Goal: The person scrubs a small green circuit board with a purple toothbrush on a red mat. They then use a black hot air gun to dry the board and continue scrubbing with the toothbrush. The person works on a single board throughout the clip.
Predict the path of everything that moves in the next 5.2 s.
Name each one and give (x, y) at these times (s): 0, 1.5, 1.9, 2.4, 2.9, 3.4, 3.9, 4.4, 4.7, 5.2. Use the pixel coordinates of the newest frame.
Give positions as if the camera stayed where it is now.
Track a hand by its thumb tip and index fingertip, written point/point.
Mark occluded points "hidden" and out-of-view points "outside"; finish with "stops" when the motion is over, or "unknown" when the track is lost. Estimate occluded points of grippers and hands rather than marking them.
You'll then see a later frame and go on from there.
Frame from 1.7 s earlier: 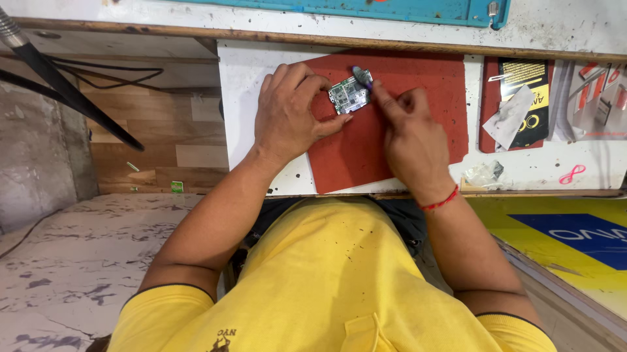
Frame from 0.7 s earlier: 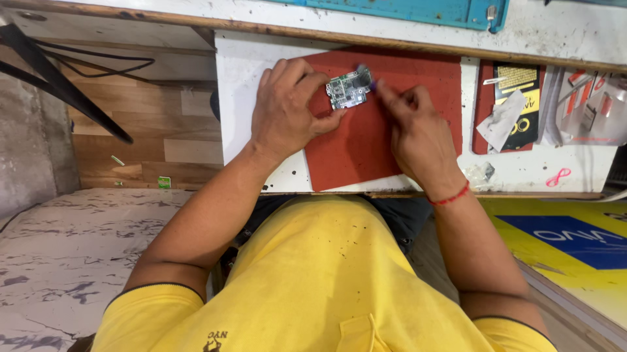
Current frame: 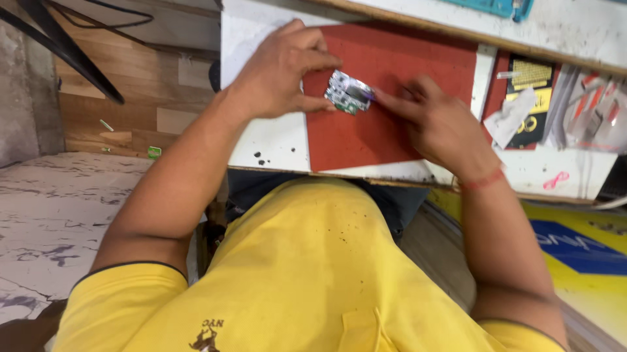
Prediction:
small green circuit board: (348, 92) (355, 75) (355, 76) (356, 73) (357, 76) (362, 75) (360, 72) (367, 75) (367, 75) (357, 77)
purple toothbrush: (368, 95) (379, 74) (378, 63) (371, 84) (372, 82) (360, 79) (374, 85) (340, 101) (344, 117) (314, 112)
left hand: (329, 112)/(337, 64) (351, 99)/(324, 73) (348, 99)/(321, 75) (346, 104)/(326, 72) (342, 107)/(331, 72) (343, 104)/(335, 70) (343, 101)/(337, 61) (341, 104)/(341, 96) (345, 112)/(350, 131) (293, 138)/(306, 114)
right hand: (413, 114)/(376, 92) (388, 116)/(382, 77) (389, 104)/(384, 66) (390, 123)/(372, 82) (392, 117)/(374, 81) (382, 118)/(366, 80) (385, 117)/(378, 84) (343, 140)/(345, 97) (371, 110)/(376, 69) (374, 96)/(372, 55)

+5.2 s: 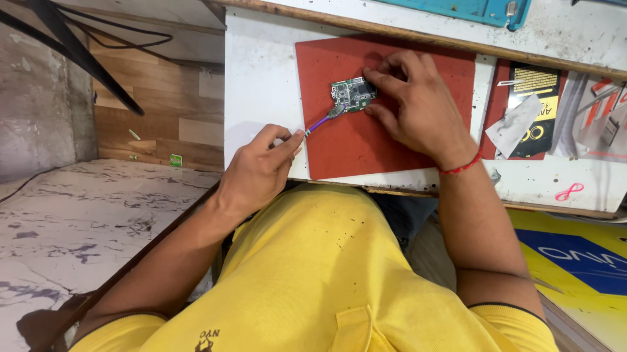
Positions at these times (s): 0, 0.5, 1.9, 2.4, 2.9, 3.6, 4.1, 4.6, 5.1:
small green circuit board: (354, 94) (352, 87) (352, 89) (347, 91) (349, 84) (348, 80) (345, 83) (345, 87) (346, 80)
purple toothbrush: (313, 128) (324, 105) (316, 97) (314, 100) (319, 103) (323, 115) (316, 104) (314, 101) (322, 107)
left hand: (295, 152)/(306, 130) (304, 130)/(315, 115) (297, 118)/(308, 103) (303, 122)/(307, 104) (295, 120)/(310, 100) (312, 133)/(311, 116) (301, 123)/(308, 105) (305, 122)/(307, 105) (309, 129)/(311, 110)
right hand: (371, 111)/(367, 74) (364, 104)/(376, 71) (372, 99)/(376, 73) (360, 108)/(364, 78) (359, 101)/(365, 70) (360, 99)/(363, 64) (362, 101)/(358, 65) (370, 98)/(367, 69) (370, 88)/(369, 61)

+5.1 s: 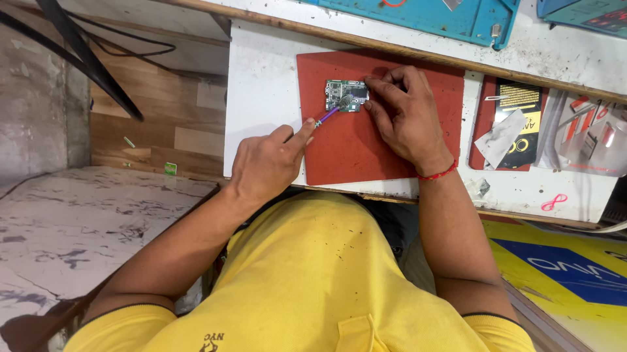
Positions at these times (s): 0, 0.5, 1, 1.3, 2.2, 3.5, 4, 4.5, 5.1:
purple toothbrush: (322, 119) (321, 123) (320, 126) (309, 105) (340, 135) (350, 115) (341, 112) (351, 109) (338, 109)
left hand: (309, 140)/(312, 122) (308, 144)/(311, 125) (304, 145)/(310, 127) (296, 131)/(304, 113) (335, 149)/(351, 126) (334, 126)/(321, 88) (332, 118)/(314, 89) (334, 121)/(315, 93) (330, 117)/(313, 87)
right hand: (368, 104)/(368, 79) (366, 103)/(367, 80) (367, 104)/(367, 80) (367, 104)/(367, 80) (344, 160)/(342, 139) (379, 143)/(366, 107) (371, 143)/(354, 108) (380, 148)/(362, 106) (366, 145)/(350, 108)

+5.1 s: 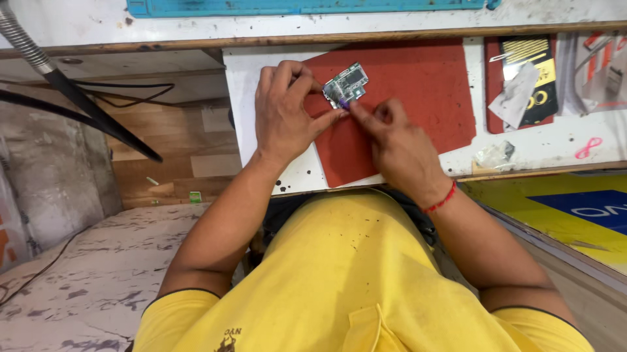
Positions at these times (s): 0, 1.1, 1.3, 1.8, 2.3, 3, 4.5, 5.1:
small green circuit board: (345, 86) (341, 87) (340, 89) (340, 90) (339, 89) (339, 90) (336, 98) (337, 95)
purple toothbrush: (346, 105) (358, 86) (361, 78) (352, 93) (351, 97) (348, 113) (356, 84) (351, 92)
right hand: (382, 133)/(357, 102) (386, 125)/(359, 94) (389, 117)/(362, 92) (384, 119)/(357, 91) (388, 119)/(359, 91) (385, 132)/(352, 107) (385, 114)/(362, 85) (380, 121)/(354, 91)

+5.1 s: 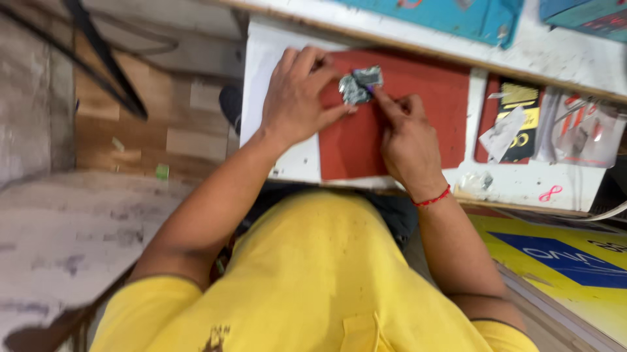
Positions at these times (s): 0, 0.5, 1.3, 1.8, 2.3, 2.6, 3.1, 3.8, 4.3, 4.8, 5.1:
small green circuit board: (360, 86) (359, 76) (360, 78) (362, 80) (363, 80) (361, 80) (359, 81) (363, 72) (365, 76) (365, 76) (359, 70)
purple toothbrush: (370, 88) (379, 76) (360, 89) (357, 93) (358, 98) (372, 83) (388, 84) (382, 72) (377, 77) (374, 77) (380, 65)
left hand: (351, 113)/(336, 79) (350, 104)/(337, 72) (349, 104)/(335, 73) (349, 107)/(337, 73) (350, 106)/(340, 73) (350, 109)/(341, 68) (346, 112)/(335, 70) (351, 101)/(341, 67) (351, 103)/(341, 70) (350, 105)/(340, 71) (347, 96)/(334, 62)
right hand: (391, 122)/(374, 88) (397, 119)/(378, 80) (392, 118)/(367, 85) (391, 125)/(365, 91) (389, 132)/(365, 97) (395, 129)/(372, 93) (401, 132)/(380, 93) (397, 114)/(380, 82) (390, 119)/(372, 87) (388, 118)/(370, 85) (396, 111)/(381, 76)

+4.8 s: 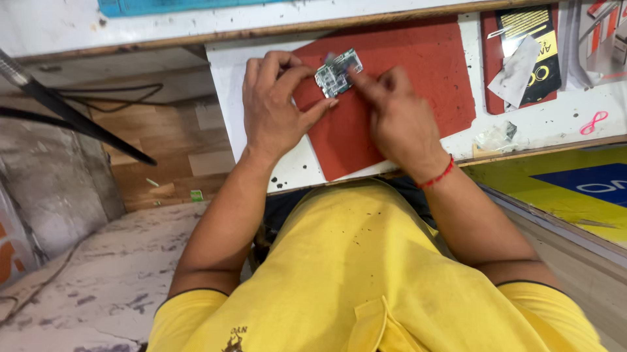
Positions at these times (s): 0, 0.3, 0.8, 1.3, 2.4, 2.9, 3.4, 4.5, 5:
small green circuit board: (338, 73) (331, 69) (337, 76) (336, 70) (328, 76) (328, 75) (328, 73) (325, 78) (327, 79)
purple toothbrush: (348, 71) (351, 57) (357, 72) (342, 74) (348, 61) (343, 63) (339, 66) (342, 64) (339, 69)
left hand: (331, 106)/(311, 76) (326, 98)/(303, 69) (329, 107)/(312, 74) (328, 104)/(309, 74) (324, 102)/(303, 73) (326, 104)/(305, 75) (322, 103)/(303, 72) stops
right hand: (374, 110)/(345, 82) (381, 100)/(355, 69) (378, 108)/(356, 80) (376, 103)/(350, 69) (379, 91)/(351, 60) (379, 94)/(349, 64) (372, 96)/(342, 69) (379, 97)/(351, 67) (375, 98)/(344, 69)

